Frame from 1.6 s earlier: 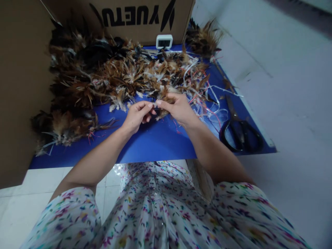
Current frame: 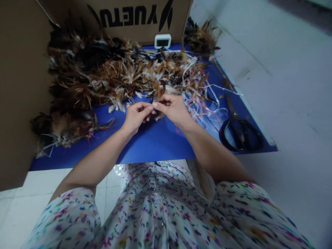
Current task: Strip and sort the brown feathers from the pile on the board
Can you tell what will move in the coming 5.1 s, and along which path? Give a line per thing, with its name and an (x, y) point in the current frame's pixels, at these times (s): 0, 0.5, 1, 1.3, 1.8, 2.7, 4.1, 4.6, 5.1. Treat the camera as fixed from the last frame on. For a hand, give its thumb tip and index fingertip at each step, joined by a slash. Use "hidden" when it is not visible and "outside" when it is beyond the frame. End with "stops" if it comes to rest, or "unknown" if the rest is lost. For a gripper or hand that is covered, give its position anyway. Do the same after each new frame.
small bunch of brown feathers: (159, 94) (160, 94) (150, 91) (141, 87) (135, 85) (146, 94) (157, 91) (153, 90) (154, 96)
left hand: (156, 105)/(153, 108) (157, 106)/(154, 110) (151, 99)/(145, 103) (145, 95)/(139, 100) (142, 94)/(137, 98) (148, 102)/(146, 104) (158, 98)/(153, 103) (154, 102)/(151, 105) (154, 104)/(153, 108)
right hand: (149, 102)/(155, 106) (150, 102)/(157, 107) (162, 101)/(161, 102) (159, 103)/(153, 100) (160, 98)/(159, 101) (158, 108)/(158, 110) (154, 105)/(153, 102) (167, 96)/(162, 96) (164, 101)/(160, 103)

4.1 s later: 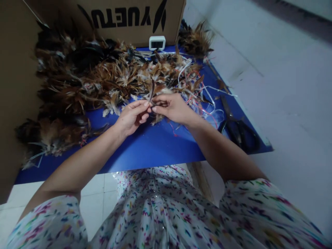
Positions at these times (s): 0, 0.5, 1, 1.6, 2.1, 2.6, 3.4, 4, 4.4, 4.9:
small bunch of brown feathers: (153, 94) (149, 93) (150, 100) (153, 100) (151, 96) (157, 102) (158, 102) (156, 101) stops
left hand: (154, 102)/(149, 107) (150, 105)/(147, 109) (150, 108)/(149, 111) (153, 111)/(151, 113) (149, 106)/(148, 109) (151, 110)/(150, 113) (153, 113)/(151, 118) (152, 112)/(152, 115) (150, 113)/(150, 115) (150, 112)/(149, 116)
right hand: (150, 109)/(149, 106) (163, 99)/(158, 99) (160, 104)/(156, 107) (160, 105)/(154, 107) (162, 99)/(159, 98) (147, 108)/(150, 113) (149, 110)/(151, 113) (149, 106)/(154, 112) stops

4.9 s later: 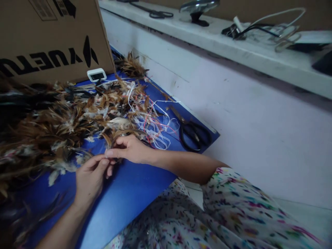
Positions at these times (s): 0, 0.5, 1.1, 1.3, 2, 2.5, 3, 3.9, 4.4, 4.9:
small bunch of brown feathers: (110, 142) (112, 146) (114, 148) (112, 147) (112, 142) (114, 142) (120, 152) (122, 156) (121, 158) (120, 153)
left hand: (109, 158)/(110, 159) (108, 160)/(113, 162) (111, 164)/(111, 163) (111, 163)/(111, 162) (107, 157)/(111, 157) (106, 154)/(110, 159) (106, 158)/(112, 166) (111, 161)/(114, 169) (113, 165)/(114, 171) (112, 160)/(116, 166)
right hand: (100, 157)/(111, 157) (104, 158)/(109, 160) (107, 163)/(107, 158) (105, 159)/(106, 156) (103, 153)/(111, 155) (102, 152)/(109, 157) (104, 159)/(111, 161) (107, 161)/(110, 162) (108, 159)/(112, 163) (109, 156)/(110, 159)

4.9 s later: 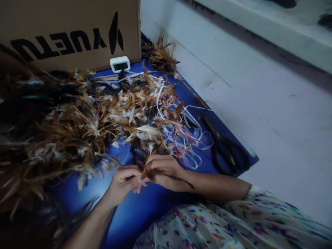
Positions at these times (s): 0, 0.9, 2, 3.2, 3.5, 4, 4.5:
small bunch of brown feathers: (153, 173) (146, 169) (128, 156) (143, 172) (145, 173) (147, 168) (106, 153)
left hand: (143, 179)/(147, 185) (139, 176)/(139, 177) (134, 174)/(132, 171) (150, 189)/(148, 189) (151, 191)/(150, 192) (147, 187)/(147, 185) (120, 169)/(120, 168)
right hand: (145, 179)/(144, 180) (145, 179)/(141, 170) (185, 112)/(187, 116) (149, 186)/(150, 170) (150, 188)/(151, 175) (151, 182)/(148, 166) (156, 152)/(154, 153)

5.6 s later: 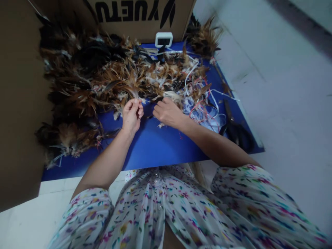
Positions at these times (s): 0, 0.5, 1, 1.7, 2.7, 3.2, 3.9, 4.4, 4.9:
small bunch of brown feathers: (132, 88) (141, 89) (153, 92) (156, 93) (161, 97) (160, 95) (164, 97) (166, 99) (149, 90)
left hand: (140, 95)/(140, 103) (147, 99)/(146, 105) (153, 105)/(152, 110) (156, 107)/(154, 113) (156, 108)/(156, 114) (157, 109)/(157, 115) (157, 112)/(157, 117) (162, 113)/(159, 119) (151, 103)/(149, 106)
right hand: (154, 112)/(156, 116) (165, 98)/(171, 100) (166, 99)/(173, 102) (165, 100)/(172, 101) (157, 106)/(163, 109) (158, 107)/(161, 112) (156, 108)/(155, 109) (158, 110)/(158, 114) (158, 107)/(157, 107)

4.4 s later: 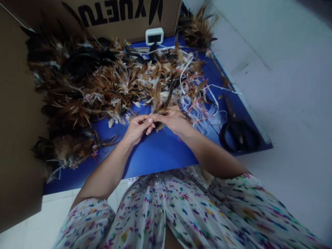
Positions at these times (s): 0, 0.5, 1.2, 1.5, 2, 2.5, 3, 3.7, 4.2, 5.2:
small bunch of brown feathers: (158, 103) (139, 96) (115, 91) (122, 91) (145, 99) (147, 100) (148, 101) (154, 103) (158, 105) (111, 87)
left hand: (155, 119)/(154, 124) (142, 109)/(142, 111) (122, 100)/(124, 105) (128, 102)/(129, 106) (146, 111)/(144, 116) (148, 112)/(146, 116) (149, 113)/(147, 116) (150, 114)/(150, 116) (148, 114)/(151, 116) (117, 98)/(120, 104)
right hand: (151, 115)/(152, 118) (152, 112)/(151, 111) (146, 119)/(147, 121) (152, 114)/(156, 115) (163, 97)/(166, 102) (159, 102)/(162, 101) (150, 110)/(157, 113) (150, 111)/(156, 111) (150, 112)/(152, 113) (151, 114)/(148, 113)

